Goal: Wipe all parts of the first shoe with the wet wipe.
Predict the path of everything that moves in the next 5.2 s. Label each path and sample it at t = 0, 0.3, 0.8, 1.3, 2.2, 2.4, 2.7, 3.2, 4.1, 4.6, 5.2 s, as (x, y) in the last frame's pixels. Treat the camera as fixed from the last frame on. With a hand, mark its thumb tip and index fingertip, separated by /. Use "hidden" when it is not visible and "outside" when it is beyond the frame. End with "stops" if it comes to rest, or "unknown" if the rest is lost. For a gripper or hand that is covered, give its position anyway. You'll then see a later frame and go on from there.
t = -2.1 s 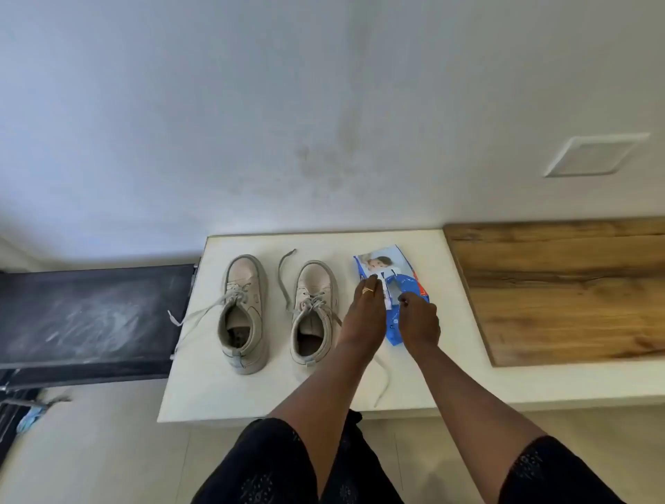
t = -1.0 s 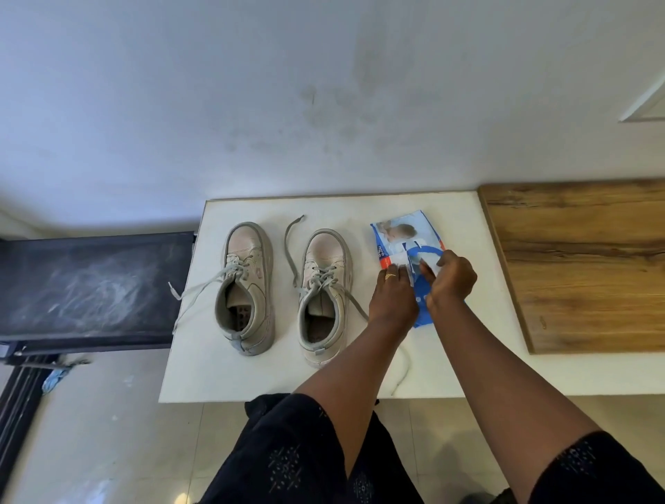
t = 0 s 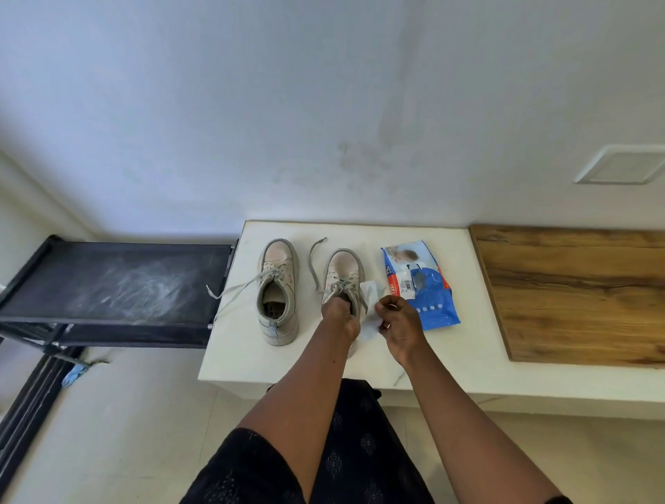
beige lace-up sneaker: (343, 293) (343, 296) (343, 296) (346, 297) (351, 296) (351, 300) (335, 306) (314, 335) (304, 303) (312, 300) (318, 292)
white wet wipe: (371, 303) (374, 327) (381, 340) (365, 271) (374, 273) (373, 272) (324, 295) (285, 351) (278, 327) (286, 334) (290, 320)
left hand: (346, 302)/(353, 288) (349, 302)/(354, 297) (339, 300)/(351, 289) (350, 292)/(360, 287) (351, 291)/(359, 288) (333, 291)/(355, 294) (300, 298)/(334, 297) (257, 322)/(320, 328) (233, 301)/(306, 302) (244, 293)/(312, 303) (250, 284)/(317, 295)
right hand: (375, 309)/(380, 302) (379, 320)/(373, 309) (368, 310)/(366, 312) (375, 280)/(357, 255) (380, 273)/(381, 263) (388, 268)/(390, 253) (331, 301)/(327, 279) (293, 363)/(288, 344) (282, 339)/(281, 320) (287, 347)/(283, 325) (305, 322)/(296, 299)

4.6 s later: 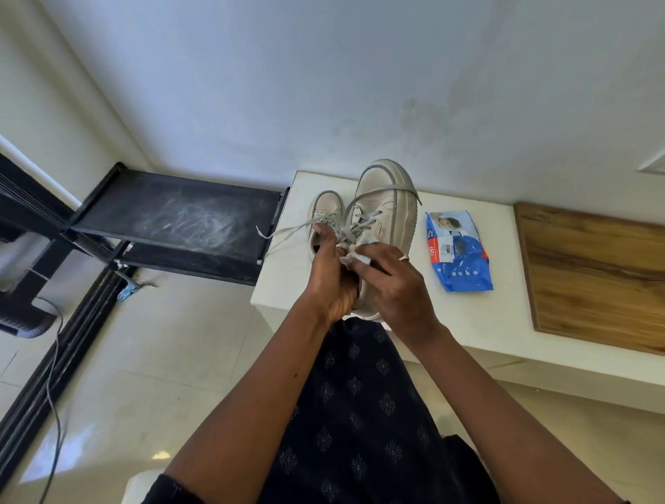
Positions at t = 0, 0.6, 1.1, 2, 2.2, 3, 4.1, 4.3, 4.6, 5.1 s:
beige lace-up sneaker: (380, 235) (386, 229) (389, 231) (390, 233) (392, 235) (395, 242) stops
white wet wipe: (357, 259) (364, 246) (374, 226) (380, 230) (391, 211) (399, 211) (390, 230) (400, 215) (395, 237) (386, 238)
left hand: (323, 220)/(380, 238) (328, 214)/(384, 232) (330, 217)/(386, 228) (333, 220)/(382, 229) (339, 220)/(386, 231) (343, 224)/(389, 235) (343, 224)/(391, 232) (349, 224)/(396, 236) (341, 220)/(392, 234) (339, 221)/(399, 235)
right hand: (359, 269)/(354, 252) (377, 250)/(372, 228) (389, 234)/(377, 221) (390, 239)/(381, 225) (410, 217)/(398, 205) (413, 216)/(401, 204) (402, 238)/(395, 223) (420, 220)/(407, 208) (401, 243)/(393, 232) (400, 238)/(390, 228)

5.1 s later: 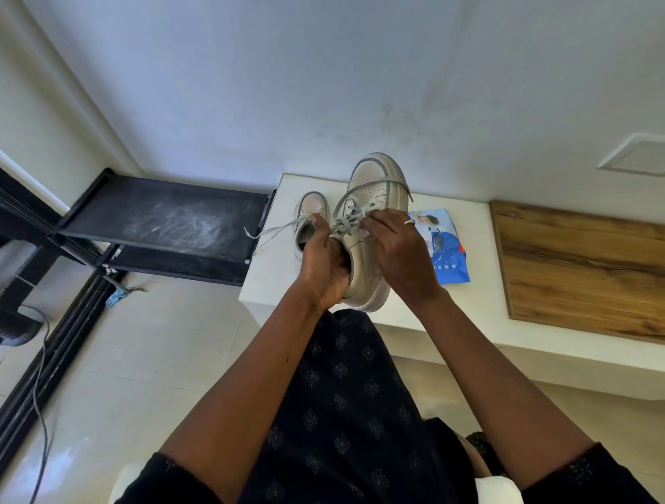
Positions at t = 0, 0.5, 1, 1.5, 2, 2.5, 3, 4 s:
white wet wipe: (362, 229) (346, 237) (357, 253) (362, 266) (352, 226) (363, 233) (352, 232) (383, 209)
left hand: (318, 214)/(373, 225) (318, 209)/(376, 225) (336, 207)/(379, 225) (323, 214)/(383, 226) (324, 209)/(387, 223) (323, 211)/(390, 228) (322, 202)/(392, 221) (339, 209)/(395, 226)
right hand: (373, 227)/(365, 220) (353, 240)/(349, 229) (366, 252)/(359, 242) (372, 266)/(364, 256) (361, 239)/(354, 227) (373, 234)/(367, 223) (372, 233)/(357, 221) (396, 212)/(386, 201)

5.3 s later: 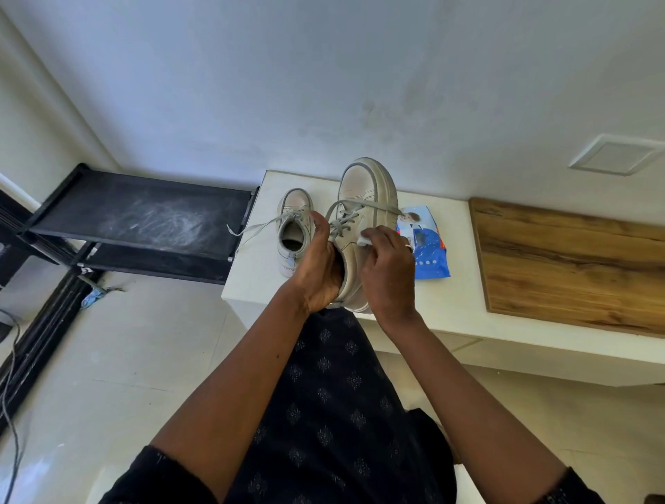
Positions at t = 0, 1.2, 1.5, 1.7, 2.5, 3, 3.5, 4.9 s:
beige lace-up sneaker: (363, 233) (365, 236) (362, 240) (361, 240) (357, 234) (349, 225) (352, 222) (343, 231)
white wet wipe: (365, 239) (371, 201) (362, 229) (354, 245) (328, 259) (330, 282) (324, 225) (319, 233)
left hand: (317, 206)/(376, 226) (326, 210)/(379, 229) (320, 213)/(374, 234) (309, 208)/(374, 232) (302, 206)/(375, 231) (282, 206)/(360, 214) (282, 204)/(364, 217) (279, 208)/(350, 223)
right hand: (370, 241)/(361, 232) (385, 207)/(372, 195) (371, 234)/(361, 222) (362, 242)/(350, 234) (344, 253)/(331, 249) (346, 277)/(331, 269) (343, 247)/(331, 229) (328, 236)/(320, 227)

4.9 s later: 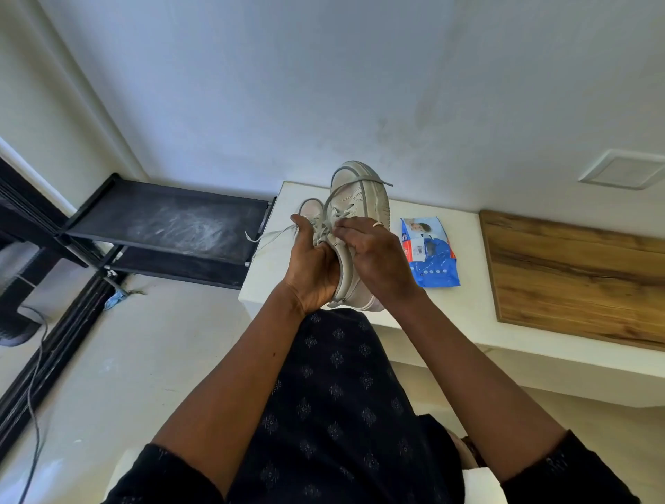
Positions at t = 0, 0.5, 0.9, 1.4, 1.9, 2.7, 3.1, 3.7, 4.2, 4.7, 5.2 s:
beige lace-up sneaker: (356, 234) (360, 236) (360, 237) (365, 238) (363, 238) (359, 248) (359, 248) (362, 252) (354, 249) (356, 244) (351, 242)
white wet wipe: (335, 235) (345, 231) (349, 224) (360, 228) (369, 212) (364, 239) (357, 240) (344, 250) (349, 232) (351, 230) (344, 247)
left hand: (298, 212)/(363, 227) (304, 212)/(369, 226) (306, 214)/(370, 227) (308, 213)/(376, 227) (312, 213)/(380, 228) (300, 220)/(370, 232) (302, 222)/(368, 237) (309, 227)/(372, 242) (299, 226)/(362, 237) (299, 221)/(365, 231) (296, 226)/(360, 237)
right hand: (343, 237)/(336, 230) (355, 237)/(344, 229) (358, 236)/(349, 228) (370, 243)/(359, 225) (377, 232)/(372, 213) (372, 249)/(364, 234) (367, 255)/(356, 238) (351, 258)/(343, 244) (359, 255)/(351, 238) (364, 239)/(354, 231) (349, 257)/(345, 248)

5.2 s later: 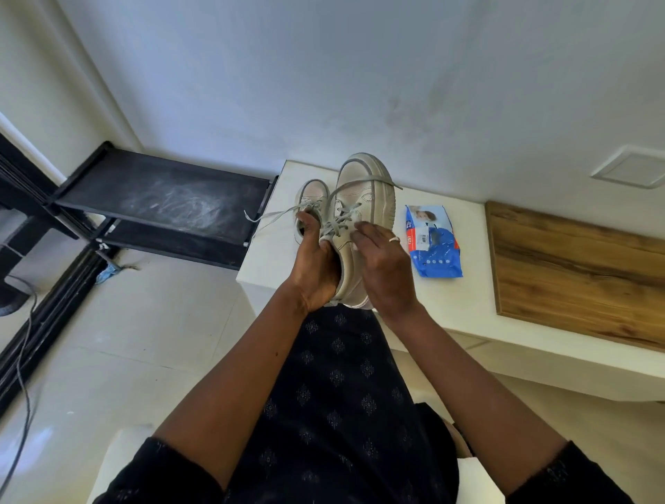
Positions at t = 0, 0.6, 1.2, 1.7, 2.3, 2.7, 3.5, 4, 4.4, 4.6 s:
beige lace-up sneaker: (361, 228) (358, 224) (349, 230) (342, 233) (344, 227) (345, 230) (344, 230) (353, 233) (356, 238) (362, 235)
white wet wipe: (353, 232) (339, 234) (321, 228) (317, 277) (325, 283) (342, 245) (323, 280) (329, 228) (351, 217) (363, 205)
left hand: (304, 207)/(369, 222) (300, 204)/(372, 220) (294, 205)/(368, 225) (283, 210)/(354, 226) (283, 205)/(355, 216) (285, 208)/(356, 220) (282, 208)/(356, 222) (298, 208)/(370, 226) (302, 212)/(369, 227) (310, 206)/(381, 228)
right hand: (358, 243)/(353, 233) (349, 243)/(339, 225) (340, 239)/(325, 225) (335, 272)/(324, 265) (337, 283)/(331, 275) (357, 248)/(350, 239) (337, 277)/(331, 270) (340, 238)/(330, 229) (363, 221)/(354, 217) (375, 227)/(370, 208)

